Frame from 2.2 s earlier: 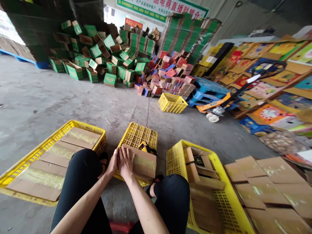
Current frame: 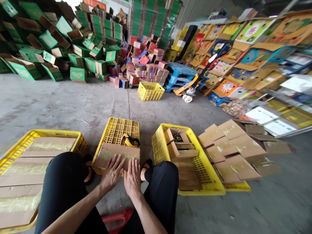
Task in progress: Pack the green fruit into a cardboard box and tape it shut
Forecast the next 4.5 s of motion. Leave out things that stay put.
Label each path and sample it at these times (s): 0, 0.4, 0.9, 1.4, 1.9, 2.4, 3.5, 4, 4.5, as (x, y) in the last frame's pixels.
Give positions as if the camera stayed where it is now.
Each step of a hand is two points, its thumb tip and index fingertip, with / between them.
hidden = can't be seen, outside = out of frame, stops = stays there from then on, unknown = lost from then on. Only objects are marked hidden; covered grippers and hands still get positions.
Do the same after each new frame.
taped brown cardboard box: (118, 159) (118, 157) (121, 156) (120, 156) (120, 157) (120, 157) (121, 155) (120, 157) (129, 154)
left hand: (122, 168)/(125, 159) (122, 166)/(125, 157) (113, 159)/(110, 149) (118, 163)/(117, 153) (122, 169)/(123, 158) (115, 167)/(117, 159) (109, 153)/(109, 145) (106, 149)/(102, 146) (118, 151)/(118, 145)
right hand: (126, 170)/(131, 159) (126, 164)/(126, 155) (129, 161)/(134, 153) (120, 165)/(126, 153) (125, 168)/(121, 157) (130, 164)/(129, 160) (127, 156)/(133, 148) (134, 158)/(142, 149) (120, 159)/(130, 142)

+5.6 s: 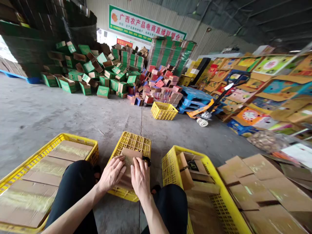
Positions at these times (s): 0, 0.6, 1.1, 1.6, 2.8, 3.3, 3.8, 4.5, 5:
left hand: (124, 168)/(128, 164) (129, 169)/(134, 161) (129, 171)/(132, 168) (129, 175)/(134, 167) (128, 165)/(129, 152) (131, 176)/(134, 163) (132, 176)/(134, 162) (138, 182)/(140, 164) (140, 178)/(144, 165)
right hand: (134, 165)/(133, 158) (134, 167)/(135, 157) (129, 180)/(134, 164) (130, 179)/(132, 170) (134, 179)/(134, 173) (140, 173)/(136, 165) (143, 174)/(140, 163) (142, 183)/(141, 174) (143, 180)/(138, 175)

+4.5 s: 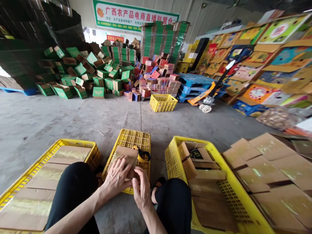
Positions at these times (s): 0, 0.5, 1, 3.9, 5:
taped brown cardboard box: (123, 164) (124, 163) (124, 162) (126, 171) (126, 170)
right hand: (135, 178)/(134, 169) (137, 175)/(132, 171) (136, 174)/(132, 170) (138, 175)/(143, 170) (130, 179)/(140, 167)

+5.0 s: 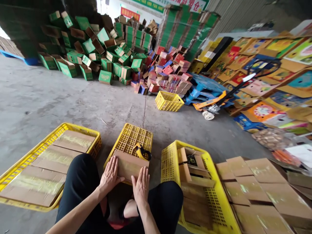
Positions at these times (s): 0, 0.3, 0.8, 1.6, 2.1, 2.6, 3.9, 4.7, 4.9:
left hand: (125, 176)/(118, 158) (125, 175)/(122, 159) (119, 173)/(123, 161) (121, 175)/(119, 159) (128, 177)/(131, 164) (112, 180)/(111, 165) (112, 179)/(116, 168) (121, 168)/(122, 159) (120, 166)/(123, 158)
right hand: (132, 176)/(142, 167) (126, 172)/(132, 162) (122, 169)/(121, 160) (139, 175)/(142, 168) (131, 174)/(132, 165) (135, 180)/(140, 171) (129, 181)/(130, 173) (127, 175)/(128, 166) (124, 169)/(122, 161)

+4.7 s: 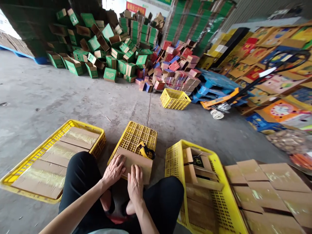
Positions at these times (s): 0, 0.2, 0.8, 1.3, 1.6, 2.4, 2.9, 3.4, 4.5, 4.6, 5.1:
left hand: (124, 167)/(126, 158) (124, 165)/(127, 157) (122, 167)/(122, 156) (120, 166)/(122, 157) (120, 165)/(121, 155) (126, 172)/(127, 161) (132, 178)/(136, 170) (133, 177)/(136, 167) (116, 172)/(117, 161) stops
right hand: (131, 174)/(131, 165) (127, 168)/(126, 159) (132, 176)/(136, 166) (123, 172)/(124, 164) (123, 170)/(124, 163) (143, 176)/(147, 166) (136, 185)/(141, 174) (136, 177)/(135, 167) (120, 173)/(121, 164) (130, 180)/(131, 170) (146, 176)/(149, 167)

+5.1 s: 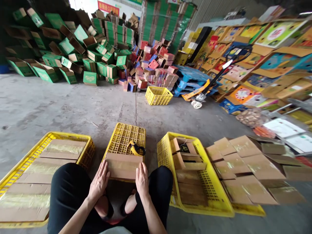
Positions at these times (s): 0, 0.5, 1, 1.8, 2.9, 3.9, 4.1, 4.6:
taped brown cardboard box: (123, 167) (122, 166) (131, 164) (119, 162) stops
left hand: (108, 173)/(107, 163) (109, 168)/(104, 158) (117, 164)/(117, 159) (106, 173)/(110, 165) (108, 176)/(110, 168) (122, 175)/(122, 159) (123, 174)/(123, 158) (124, 175)/(123, 155)
right hand: (137, 170)/(139, 161) (140, 171)/(141, 163) (129, 169)/(134, 156) (112, 173)/(108, 168) (112, 164)/(111, 155) (124, 171)/(121, 161) (124, 175)/(122, 165) (131, 164)/(126, 154)

